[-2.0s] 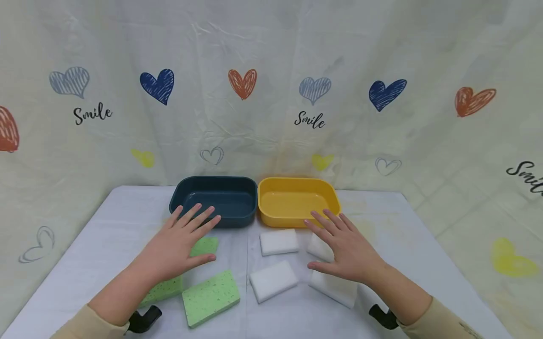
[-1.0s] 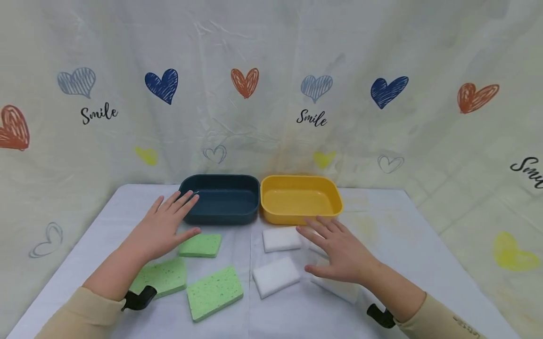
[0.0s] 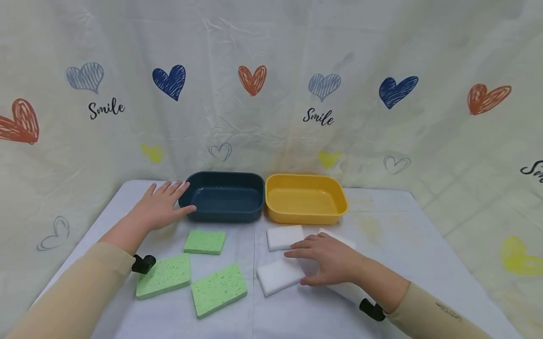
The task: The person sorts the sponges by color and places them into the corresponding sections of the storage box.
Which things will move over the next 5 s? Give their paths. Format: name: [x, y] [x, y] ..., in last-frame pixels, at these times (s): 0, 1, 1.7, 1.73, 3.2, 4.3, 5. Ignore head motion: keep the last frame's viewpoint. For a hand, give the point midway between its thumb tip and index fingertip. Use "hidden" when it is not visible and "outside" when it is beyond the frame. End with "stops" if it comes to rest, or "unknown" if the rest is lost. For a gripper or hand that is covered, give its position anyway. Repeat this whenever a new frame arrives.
white sponge: [281, 276] [280, 276] [283, 267] [284, 266] [257, 203] [223, 198] [225, 198]
right hand: [299, 270] [294, 275] [299, 268] [300, 267] [272, 208] [236, 198] [237, 194]

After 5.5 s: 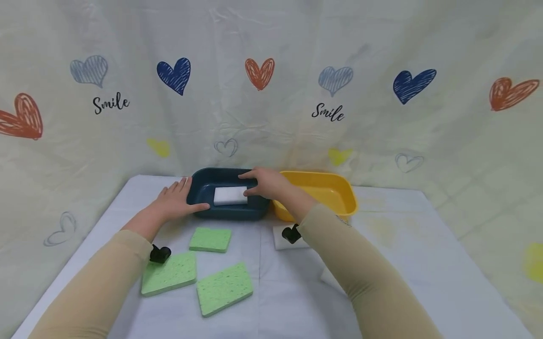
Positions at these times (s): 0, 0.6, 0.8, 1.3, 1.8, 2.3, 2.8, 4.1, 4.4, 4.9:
white sponge: [288, 237] [288, 237] [288, 237] [288, 237] [288, 237] [296, 239] [296, 239] [272, 204] [260, 198] [234, 195]
right hand: [248, 188] [280, 205] [297, 218] [318, 235] [313, 240] [309, 242] [312, 242] [290, 210] [276, 203] [249, 199]

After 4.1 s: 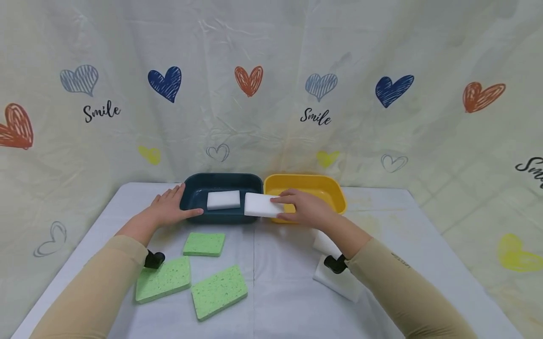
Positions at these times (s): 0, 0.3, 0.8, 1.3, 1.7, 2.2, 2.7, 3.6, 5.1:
white sponge: [264, 205] [251, 200] [226, 198] [209, 199] [203, 199] stops
right hand: [282, 211] [268, 205] [241, 203] [224, 202] [218, 202] [219, 198] [232, 191] [294, 212] [349, 254]

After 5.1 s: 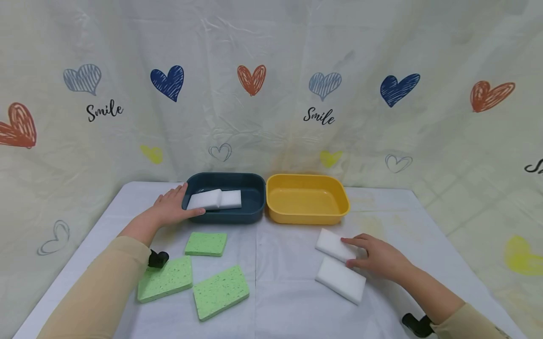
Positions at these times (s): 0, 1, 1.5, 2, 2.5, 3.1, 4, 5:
white sponge: [337, 247] [328, 226] [288, 204] [253, 197] [240, 196] [239, 201] stops
right hand: [352, 255] [345, 233] [304, 211] [267, 202] [254, 200] [251, 203] [266, 200] [329, 246]

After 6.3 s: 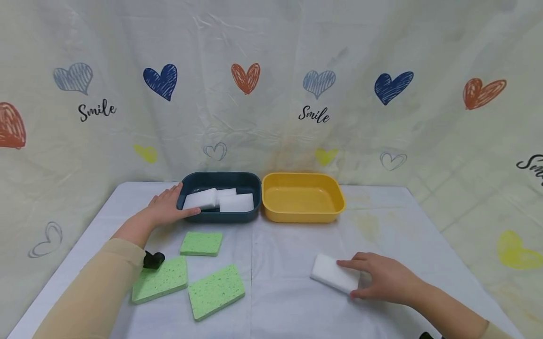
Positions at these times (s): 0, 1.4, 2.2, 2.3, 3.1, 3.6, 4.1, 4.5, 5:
white sponge: [335, 274] [274, 195] [245, 182] [245, 182] [240, 185] [237, 189] stops
right hand: [350, 281] [294, 202] [261, 188] [260, 188] [254, 190] [253, 193] stops

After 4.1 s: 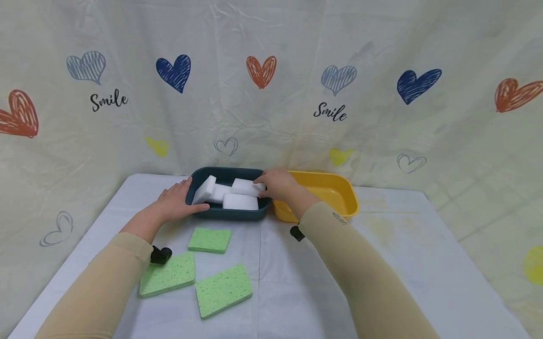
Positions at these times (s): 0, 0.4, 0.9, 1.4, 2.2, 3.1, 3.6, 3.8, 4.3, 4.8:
white sponge: [248, 187] [247, 187] [247, 188] [247, 187] [227, 170] [231, 180] [233, 179] [232, 185] [236, 196] [235, 186]
right hand: [263, 192] [264, 193] [264, 194] [266, 191] [249, 173] [249, 182] [251, 182] [251, 186] [254, 195] [254, 185]

